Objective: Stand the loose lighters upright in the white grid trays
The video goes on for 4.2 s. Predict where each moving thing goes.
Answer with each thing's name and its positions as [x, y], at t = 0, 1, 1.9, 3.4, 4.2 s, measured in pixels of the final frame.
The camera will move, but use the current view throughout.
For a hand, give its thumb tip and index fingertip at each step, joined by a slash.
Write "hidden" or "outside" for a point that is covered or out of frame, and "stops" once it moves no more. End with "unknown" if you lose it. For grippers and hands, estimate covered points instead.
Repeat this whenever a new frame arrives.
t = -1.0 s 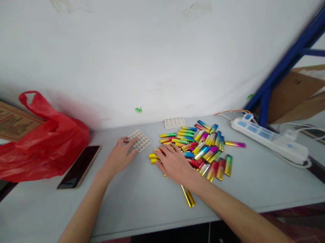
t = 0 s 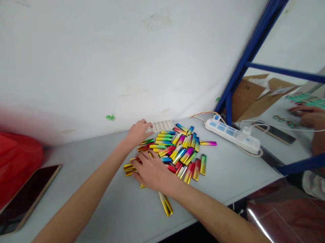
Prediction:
white grid tray: [161, 126] [105, 163] [127, 161] [132, 160] [134, 160]
blue and gold lighter: hidden [179, 129] [184, 119] [148, 150] [118, 150]
left hand: [151, 132]/[150, 128] [84, 181]/[91, 177] [115, 172]/[121, 155] [120, 176]/[117, 160] [122, 177]/[117, 161]
right hand: [130, 172]/[133, 164] [172, 124]/[171, 122] [184, 107]/[184, 112] [139, 149]/[144, 156] [116, 150]/[124, 153]

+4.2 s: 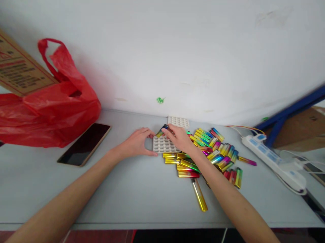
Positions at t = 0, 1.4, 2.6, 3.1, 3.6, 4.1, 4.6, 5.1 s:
blue and gold lighter: [161, 131] [155, 131] stops
green and gold lighter: hidden [181, 133] [185, 143] [186, 143] [177, 140] [159, 135] [155, 135] [155, 135]
right hand: [160, 130]/[165, 136] [183, 133]/[183, 133] [176, 140]/[183, 150] [177, 139]/[183, 149] [172, 140]/[172, 144] [157, 136]/[159, 139] [160, 139]/[166, 141] [201, 196]/[202, 192]

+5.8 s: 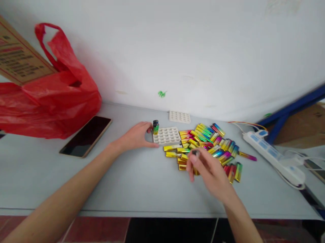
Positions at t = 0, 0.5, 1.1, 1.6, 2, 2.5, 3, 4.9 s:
silver and gold lighter: [195, 159] [184, 134] [184, 136] [177, 133] [163, 133] [158, 133] stops
right hand: [189, 155]/[186, 162] [176, 130]/[185, 141] [177, 132]/[184, 142] [174, 132]/[174, 137] [160, 133]/[161, 135] [155, 135]/[159, 136] [153, 134]/[155, 134] [208, 122]/[206, 119]

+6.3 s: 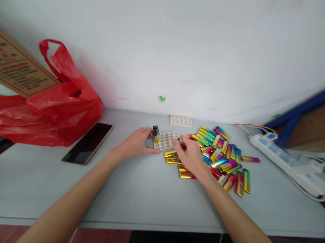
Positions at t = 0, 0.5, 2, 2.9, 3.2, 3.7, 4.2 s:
silver and gold lighter: [182, 143] [166, 140] [157, 142] stops
blue, red and gold lighter: [222, 133] [222, 133] [220, 133] [184, 146] [183, 146] [183, 145] [176, 143]
right hand: [173, 140]/[179, 150] [162, 138]/[169, 148] [219, 132]/[218, 130] [174, 141]/[181, 153] [174, 142]/[178, 152] [175, 143]/[177, 149] [171, 144]/[172, 145]

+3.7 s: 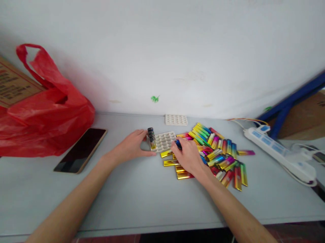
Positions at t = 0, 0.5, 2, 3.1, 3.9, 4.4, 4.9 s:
blue, red and gold lighter: [179, 144] [171, 143] [153, 149] stops
silver and gold lighter: [172, 163] [172, 163] [172, 163] [181, 144] [181, 142] [182, 140] [168, 139]
right hand: [171, 143]/[173, 148] [166, 144]/[167, 145] [173, 163]/[174, 158] [174, 136]/[177, 146] [174, 139]/[181, 150] [174, 139]/[180, 149] [165, 136]/[170, 144]

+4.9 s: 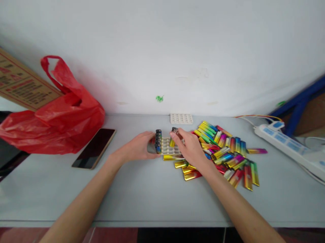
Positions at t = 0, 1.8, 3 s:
silver and gold lighter: [173, 137] [164, 133] [164, 133]
silver and gold lighter: [173, 157] [184, 142] [186, 141]
right hand: [170, 134]/[175, 142] [179, 132]/[180, 143] [177, 138]/[184, 148]

